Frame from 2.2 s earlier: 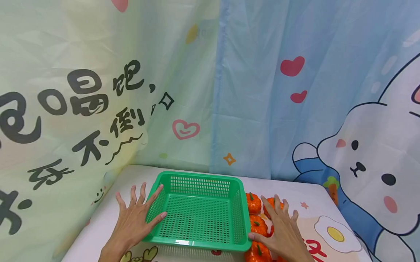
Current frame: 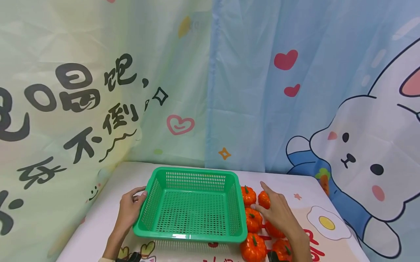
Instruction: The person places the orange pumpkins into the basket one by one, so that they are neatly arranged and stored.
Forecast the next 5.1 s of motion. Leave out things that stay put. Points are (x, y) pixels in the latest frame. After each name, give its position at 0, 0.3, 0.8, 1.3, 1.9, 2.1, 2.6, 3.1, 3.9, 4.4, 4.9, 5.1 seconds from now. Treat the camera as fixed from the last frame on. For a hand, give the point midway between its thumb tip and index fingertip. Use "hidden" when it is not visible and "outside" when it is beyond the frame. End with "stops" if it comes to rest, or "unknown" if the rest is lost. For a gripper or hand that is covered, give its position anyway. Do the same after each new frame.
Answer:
right hand: (260, 192) (258, 192) (256, 193) (254, 192) (253, 191) (252, 190) (251, 190) (249, 192) stops

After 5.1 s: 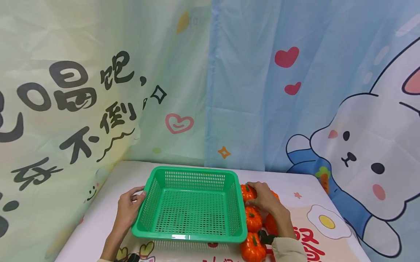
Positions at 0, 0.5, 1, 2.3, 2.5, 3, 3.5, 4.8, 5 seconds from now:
right hand: (248, 192) (251, 192) (252, 192) (257, 193) stops

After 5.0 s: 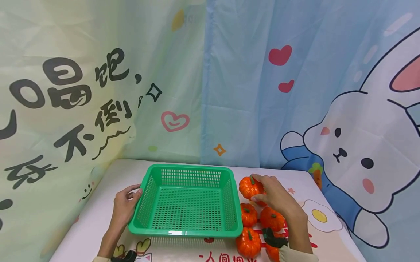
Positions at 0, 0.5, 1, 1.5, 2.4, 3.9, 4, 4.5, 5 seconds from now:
small orange pumpkin: (250, 188) (248, 188) (244, 188) (240, 189) (228, 194) (202, 205) (201, 206) (193, 209) (185, 212)
right hand: (254, 186) (252, 187) (247, 187) (245, 186) (232, 191) (207, 202) (206, 203) (198, 207) (190, 211)

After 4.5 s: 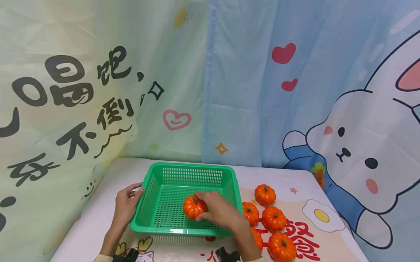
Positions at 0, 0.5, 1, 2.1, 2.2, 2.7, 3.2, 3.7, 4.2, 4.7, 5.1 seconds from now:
small orange pumpkin: (195, 207) (186, 211) (181, 212) (167, 215) (167, 215) (164, 216) (162, 218) stops
right hand: (199, 206) (191, 210) (186, 215) (173, 217) (173, 217) (170, 218) stops

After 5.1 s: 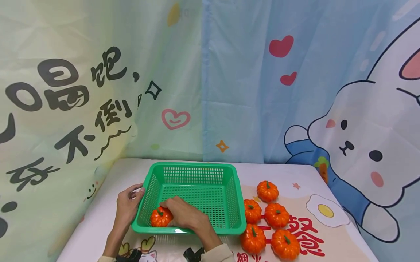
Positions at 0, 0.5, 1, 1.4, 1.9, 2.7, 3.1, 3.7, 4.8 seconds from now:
right hand: (169, 219) (171, 215) (177, 209) (183, 203) (191, 197) (205, 190) (214, 186) (232, 179) (261, 177)

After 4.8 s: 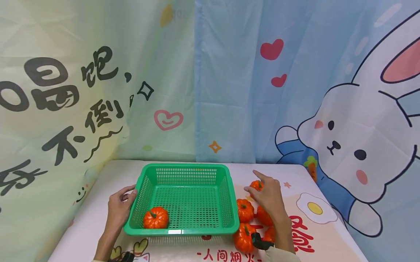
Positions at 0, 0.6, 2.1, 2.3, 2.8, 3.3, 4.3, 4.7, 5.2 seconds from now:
small orange pumpkin: (259, 190) (259, 190) (259, 190) (258, 190) (259, 190) (258, 190) (257, 186) (257, 184) (255, 182)
right hand: (253, 177) (258, 181) (263, 184) (263, 185) (262, 186) (262, 186) (261, 181) (261, 180) (259, 177)

